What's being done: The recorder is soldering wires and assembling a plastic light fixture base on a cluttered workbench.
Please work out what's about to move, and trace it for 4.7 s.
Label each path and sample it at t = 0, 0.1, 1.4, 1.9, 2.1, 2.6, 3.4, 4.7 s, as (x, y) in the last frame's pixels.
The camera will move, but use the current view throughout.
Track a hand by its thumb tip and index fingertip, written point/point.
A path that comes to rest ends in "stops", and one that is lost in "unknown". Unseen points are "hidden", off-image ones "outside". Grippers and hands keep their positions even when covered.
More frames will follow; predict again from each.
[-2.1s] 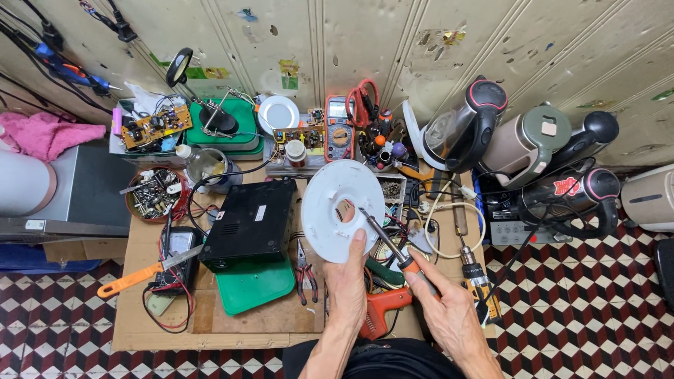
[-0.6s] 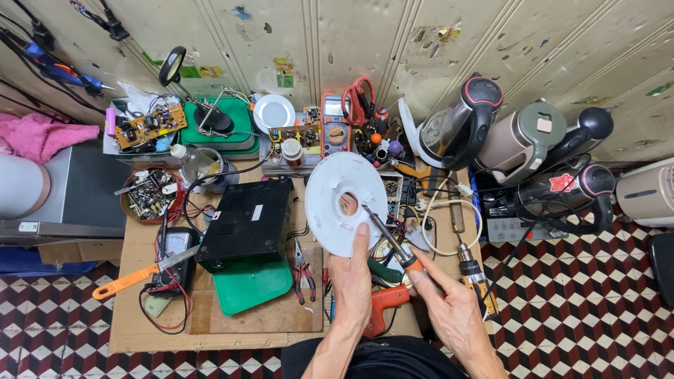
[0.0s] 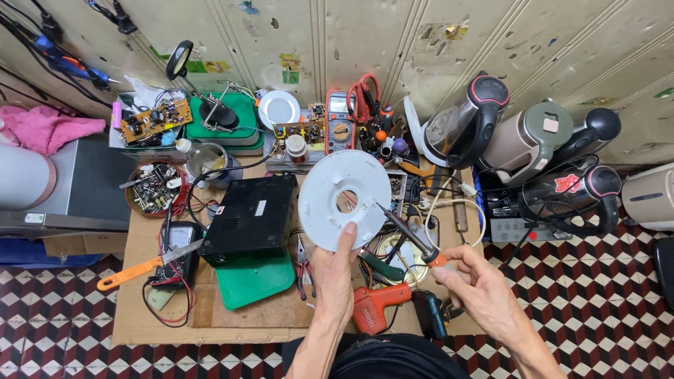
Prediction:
white plastic disc with center hole: (345, 201) (344, 201) (356, 208) (358, 211) (361, 211) (361, 212) (354, 212) (354, 216)
soldering iron with orange and gray handle: (435, 258) (436, 258) (431, 257) (429, 263) (431, 264) (429, 269) (431, 277) (449, 259)
left hand: (349, 228)/(351, 214) (346, 229)/(349, 215) (351, 234)/(356, 227) (354, 237)/(360, 228) (355, 237)/(360, 230) (357, 238)/(363, 232) (351, 237)/(357, 226) (344, 233)/(334, 214)
right hand: (440, 270)/(438, 258) (446, 265)/(433, 257) (442, 258)/(428, 259) (441, 264)/(427, 267) (443, 266)/(429, 266) (439, 269)/(429, 285) (445, 278)/(431, 297) (456, 267)/(451, 259)

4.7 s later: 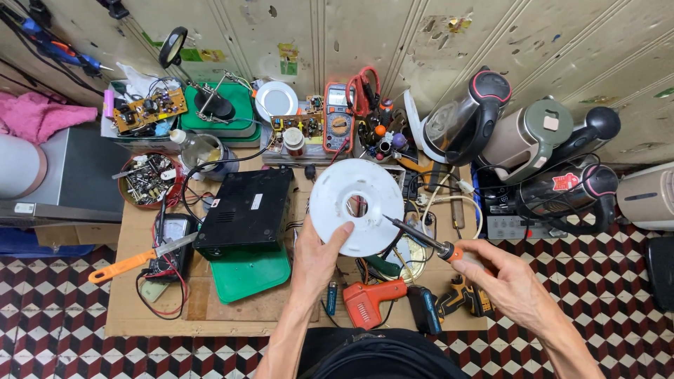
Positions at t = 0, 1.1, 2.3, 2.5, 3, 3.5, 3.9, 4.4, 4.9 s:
white plastic disc with center hole: (356, 207) (340, 189) (352, 196) (355, 197) (358, 197) (346, 187) (360, 190) stops
soldering iron with orange and gray handle: (451, 253) (422, 250) (407, 246) (407, 247) (413, 250) (434, 254) (417, 243) (421, 249) (486, 234)
left hand: (346, 224)/(335, 205) (361, 223)/(356, 204) (366, 225)/(376, 219) (369, 227)/(379, 227) (372, 228)/(383, 231) (357, 217)/(365, 205) (371, 222)/(382, 216) (374, 225)/(380, 219) (358, 227)/(369, 213)
right hand: (457, 261)/(452, 253) (421, 267)/(430, 247) (403, 260)/(412, 231) (405, 263)/(413, 232) (412, 265)/(419, 236) (430, 269)/(437, 238) (413, 259)/(422, 228) (420, 263)/(426, 231) (465, 239)/(465, 222)

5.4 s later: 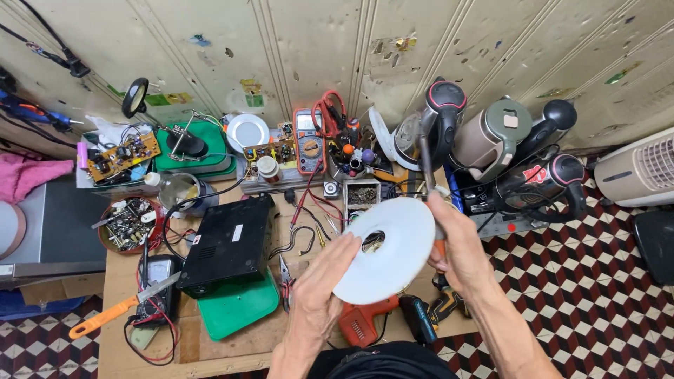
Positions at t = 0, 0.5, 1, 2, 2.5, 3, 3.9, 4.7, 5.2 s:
white plastic disc with center hole: (382, 248) (368, 259) (364, 265) (364, 268) (367, 269) (368, 275) (369, 277) (360, 294) (368, 322)
soldering iron with orange and gray handle: (435, 205) (430, 220) (422, 225) (419, 230) (420, 236) (421, 239) (425, 238) (404, 253) (400, 278)
left hand: (344, 271)/(354, 239) (296, 247)/(301, 220) (347, 246)/(349, 227) (352, 251)/(353, 237) (359, 255)/(362, 247) (359, 263)/(363, 254) (354, 270)/(365, 259) (352, 281)/(357, 272) (358, 312)/(365, 315)
right hand: (432, 200)/(408, 219) (407, 234)/(402, 235) (400, 239)/(397, 239) (399, 242)/(392, 238) (400, 247)/(395, 243) (400, 249)/(395, 248) (403, 252)/(397, 251) (388, 265)/(386, 265) (387, 292)/(384, 293)

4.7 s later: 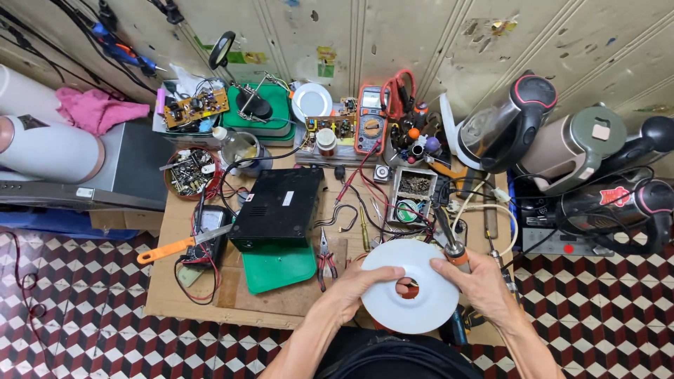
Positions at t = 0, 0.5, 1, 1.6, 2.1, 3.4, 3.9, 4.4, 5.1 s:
white plastic disc with center hole: (409, 286) (408, 315) (402, 327) (402, 283) (405, 267) (367, 222) (366, 229) stops
soldering iron with orange and gray handle: (456, 255) (446, 279) (436, 288) (442, 244) (449, 235) (517, 150) (562, 207) (572, 229) (570, 235)
white round molded base with slots: (450, 125) (450, 125) (450, 125) (450, 125) (450, 125) (505, 119) (482, 181) (476, 218) (476, 227)
left hand: (400, 271)/(403, 263) (397, 303)/(402, 307) (388, 310)/(390, 308) (391, 262)/(390, 256) (390, 251)/(389, 246) (384, 213)/(382, 223) (451, 202)/(452, 190) (417, 246)/(426, 205) (419, 224)/(434, 212)
right hand: (437, 263)/(433, 263) (430, 290)/(425, 289) (421, 299)/(417, 298) (424, 252)/(418, 250) (434, 241)/(428, 242) (495, 147)/(496, 152) (534, 206)/(521, 220) (539, 225)/(519, 205) (538, 228)/(512, 217)

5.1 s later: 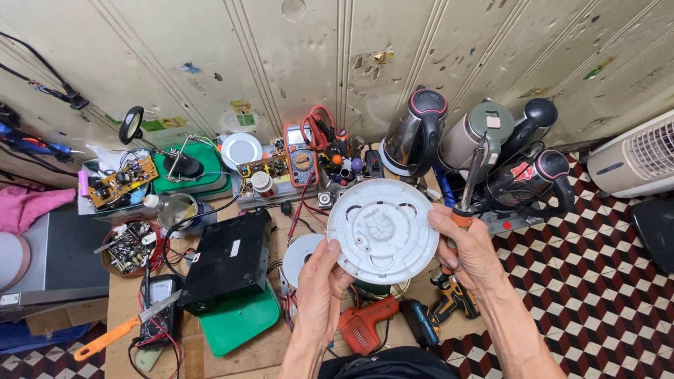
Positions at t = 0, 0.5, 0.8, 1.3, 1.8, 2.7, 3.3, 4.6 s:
soldering iron with orange and gray handle: (461, 216) (462, 217) (463, 218) (456, 219) (446, 220) (444, 227) (446, 226) (439, 224)
left hand: (333, 242)/(349, 227) (335, 245)/(349, 228) (334, 247)/(352, 233) (334, 248)/(348, 230) (342, 250)/(347, 225) (332, 253)/(339, 231) (335, 253)/(343, 232) (334, 253)/(348, 244)
right hand: (433, 217)/(418, 213) (436, 218)/(420, 210) (438, 217)/(420, 211) (432, 217)/(419, 217) (421, 221)/(410, 217) (415, 229)/(406, 231) (417, 228)/(409, 229) (422, 221)/(413, 237)

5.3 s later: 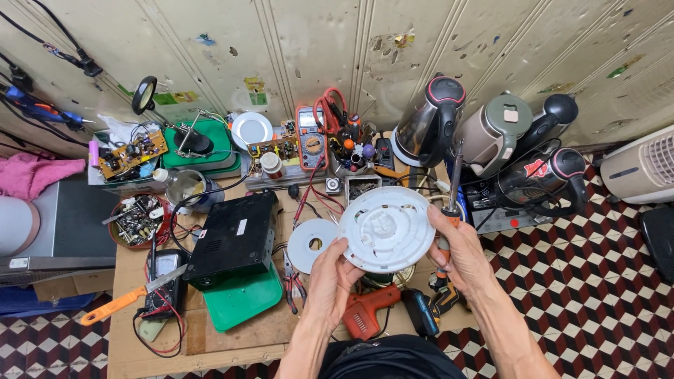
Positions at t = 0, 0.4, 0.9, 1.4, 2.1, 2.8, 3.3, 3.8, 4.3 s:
white round molded base with slots: (388, 228) (388, 229) (388, 230) (381, 229) (380, 227) (385, 225) (383, 226) (385, 226) (375, 235)
right hand: (435, 211)/(424, 227) (436, 211)/(423, 228) (437, 211)/(423, 228) (439, 216)/(419, 219) (434, 220)/(419, 213) (431, 221)/(426, 214) (430, 220)/(425, 214) (432, 217)/(428, 209) (420, 230)/(415, 221)

